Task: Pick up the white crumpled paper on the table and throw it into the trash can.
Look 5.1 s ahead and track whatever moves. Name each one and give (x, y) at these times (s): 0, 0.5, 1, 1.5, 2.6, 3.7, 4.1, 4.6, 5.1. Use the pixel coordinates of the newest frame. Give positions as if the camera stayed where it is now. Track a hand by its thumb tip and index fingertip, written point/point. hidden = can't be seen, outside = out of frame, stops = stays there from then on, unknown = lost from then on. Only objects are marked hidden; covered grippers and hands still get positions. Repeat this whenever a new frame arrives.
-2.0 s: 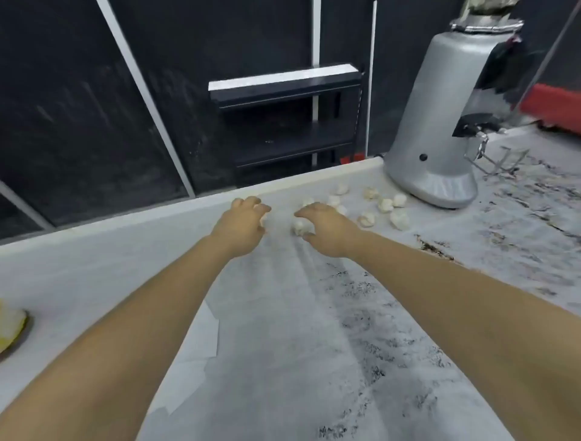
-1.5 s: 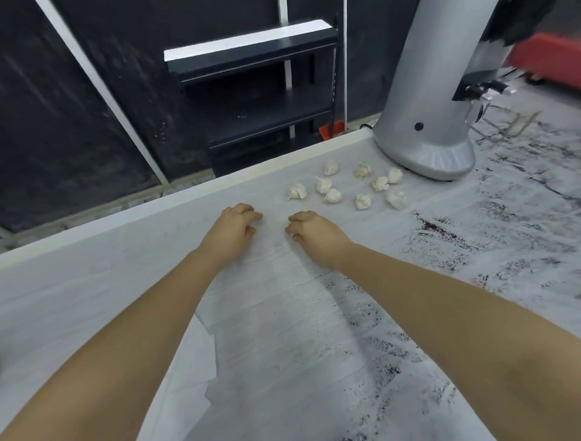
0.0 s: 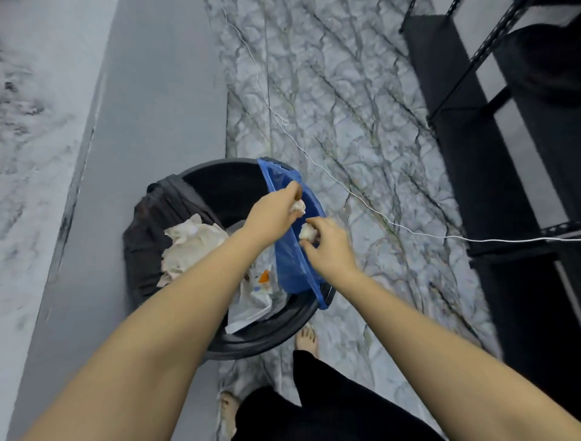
white crumpled paper ball: outside outside outside outside (42, 283) hidden hidden hidden hidden
left hand: (302, 211)/(295, 201) (258, 211)/(258, 203) outside outside outside (297, 215)/(302, 199) (130, 256)/(126, 239) outside outside
right hand: (305, 241)/(305, 222) (281, 229)/(278, 213) outside outside (37, 298)/(24, 282) (305, 243)/(306, 225) (169, 243)/(159, 231) outside outside

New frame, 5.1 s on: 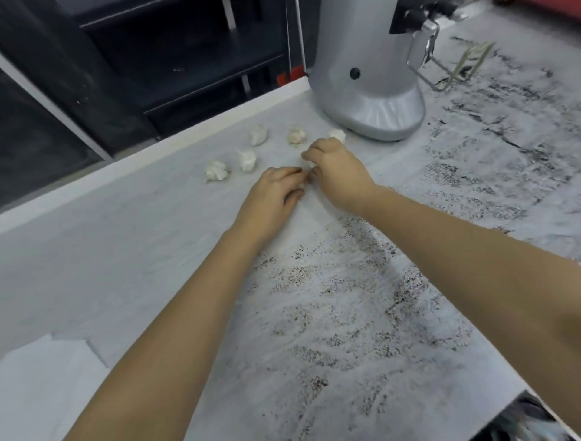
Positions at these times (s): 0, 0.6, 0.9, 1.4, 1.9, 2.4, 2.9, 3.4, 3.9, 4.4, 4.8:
white crumpled paper ball: (353, 203) (467, 254) outside outside hidden hidden hidden hidden hidden hidden hidden
white crumpled paper ball: (394, 196) (553, 288) outside outside hidden hidden hidden hidden hidden hidden hidden
white crumpled paper ball: (246, 160) (246, 160) (246, 160) (246, 160) (246, 160) (246, 160) (349, 208) (502, 279) outside outside hidden
white crumpled paper ball: (337, 135) (337, 135) (337, 135) (337, 135) (337, 135) (337, 135) (345, 162) (354, 192) outside outside hidden
left hand: (300, 192)/(305, 174) (485, 274)/(491, 246) outside outside outside (462, 237)/(463, 226) (258, 160)/(251, 139) (310, 195)/(302, 171) outside outside outside
right hand: (319, 168)/(310, 158) (561, 295)/(561, 279) outside outside outside (538, 241)/(527, 230) (333, 150)/(325, 126) (361, 198)/(350, 183) outside outside outside

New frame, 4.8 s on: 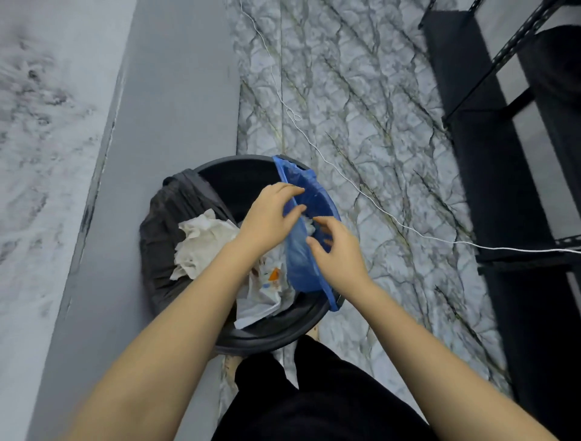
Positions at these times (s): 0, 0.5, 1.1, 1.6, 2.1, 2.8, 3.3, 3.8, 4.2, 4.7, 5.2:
white crumpled paper ball: outside outside outside outside outside (316, 207) hidden hidden hidden hidden hidden
off-white crumpled paper ball: outside outside outside outside (119, 247) (314, 232) hidden hidden hidden hidden hidden
left hand: (303, 206)/(301, 191) outside outside outside outside (319, 210)/(318, 193) (209, 211)/(212, 198) outside outside outside outside
right hand: (308, 237)/(312, 219) outside outside outside (104, 263)/(96, 242) (314, 240)/(322, 219) (240, 210)/(235, 194) outside outside outside outside

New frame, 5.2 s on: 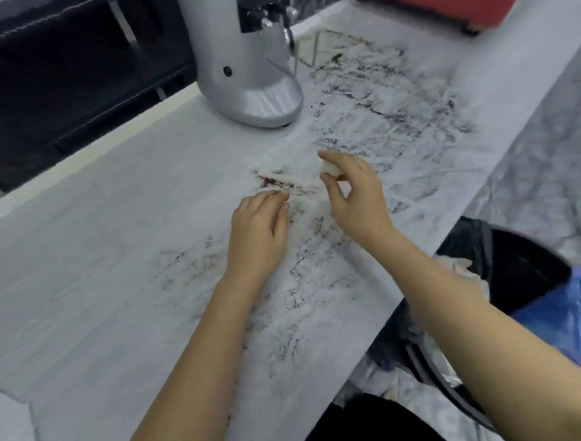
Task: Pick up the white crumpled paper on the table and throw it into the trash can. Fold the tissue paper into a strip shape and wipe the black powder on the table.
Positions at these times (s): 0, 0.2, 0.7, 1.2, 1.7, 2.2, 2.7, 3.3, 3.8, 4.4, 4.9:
white crumpled paper ball: (330, 168) (470, 211) outside hidden hidden hidden hidden hidden hidden hidden hidden
white tissue sheet: hidden hidden hidden hidden hidden hidden hidden hidden outside outside (78, 381)
left hand: (283, 207)/(285, 196) (380, 217)/(385, 205) (435, 248)/(440, 237) (433, 250)/(439, 237) (438, 242)/(444, 230) (378, 245)/(382, 227) outside outside outside outside (33, 378)/(52, 364)
right hand: (327, 174)/(322, 154) (464, 214)/(473, 200) outside outside (571, 305)/outside (435, 252)/(431, 231) outside outside outside outside (97, 347)/(96, 345)

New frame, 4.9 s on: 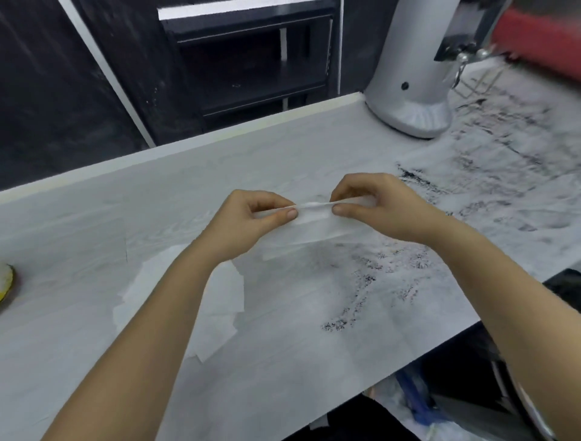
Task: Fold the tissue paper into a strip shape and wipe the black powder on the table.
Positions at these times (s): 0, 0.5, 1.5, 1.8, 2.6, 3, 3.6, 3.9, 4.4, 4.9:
white tissue sheet: (313, 225) (355, 145) (348, 162) (335, 122) (324, 119) (345, 158) (325, 162) (281, 134) (306, 173) (346, 232)
black powder: (454, 205) (454, 205) (454, 205) (454, 205) (454, 205) (454, 205) (454, 205) (454, 205) (454, 205) (427, 216)
left hand: (296, 211)/(299, 211) (336, 130)/(337, 128) (328, 162)/(330, 158) (316, 121)/(320, 118) (314, 119)/(314, 116) (331, 159)/(333, 158) (311, 165)/(313, 161) (266, 134)/(267, 133) (288, 178)/(292, 177) (328, 239)/(329, 237)
right hand: (334, 208)/(333, 207) (372, 130)/(377, 125) (372, 155)/(368, 157) (358, 115)/(349, 118) (348, 116)/(338, 120) (368, 159)/(357, 156) (349, 157)/(338, 159) (301, 127)/(293, 131) (331, 168)/(320, 169) (371, 220)/(358, 226)

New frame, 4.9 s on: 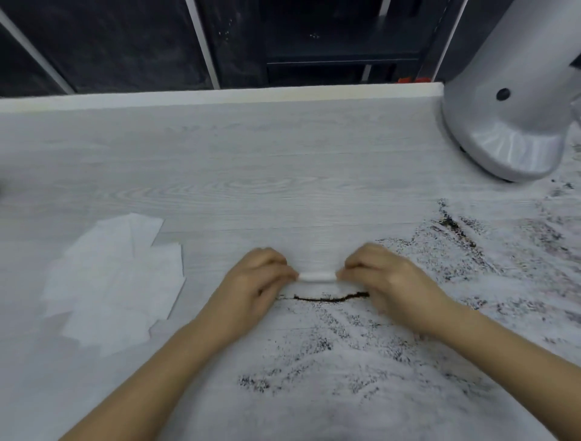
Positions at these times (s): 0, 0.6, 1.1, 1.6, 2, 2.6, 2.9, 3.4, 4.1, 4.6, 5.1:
white tissue sheet: (318, 276) (271, 176) (281, 306) (223, 193) (253, 281) (219, 262) (244, 328) (209, 318) (187, 351) (189, 384) (294, 373)
black powder: (445, 291) (393, 325) (403, 300) (374, 336) (374, 336) (374, 336) (376, 356) (394, 417) (394, 417) (394, 417) outside
left hand: (290, 277)/(295, 273) (246, 177)/(251, 176) (251, 313)/(258, 307) (198, 200)/(202, 196) (224, 291)/(228, 286) (191, 281)/(196, 274) (214, 349)/(220, 339) (183, 346)/(187, 337) (149, 383)/(159, 370) (178, 429)/(182, 416) (296, 418)/(298, 404)
right hand: (357, 274)/(339, 274) (308, 173)/(293, 174) (316, 301)/(302, 299) (261, 183)/(245, 187) (287, 277)/(271, 272) (255, 243)/(237, 247) (275, 315)/(262, 313) (241, 292)/(227, 299) (227, 321)/(209, 328) (206, 342)/(190, 357) (292, 343)/(284, 346)

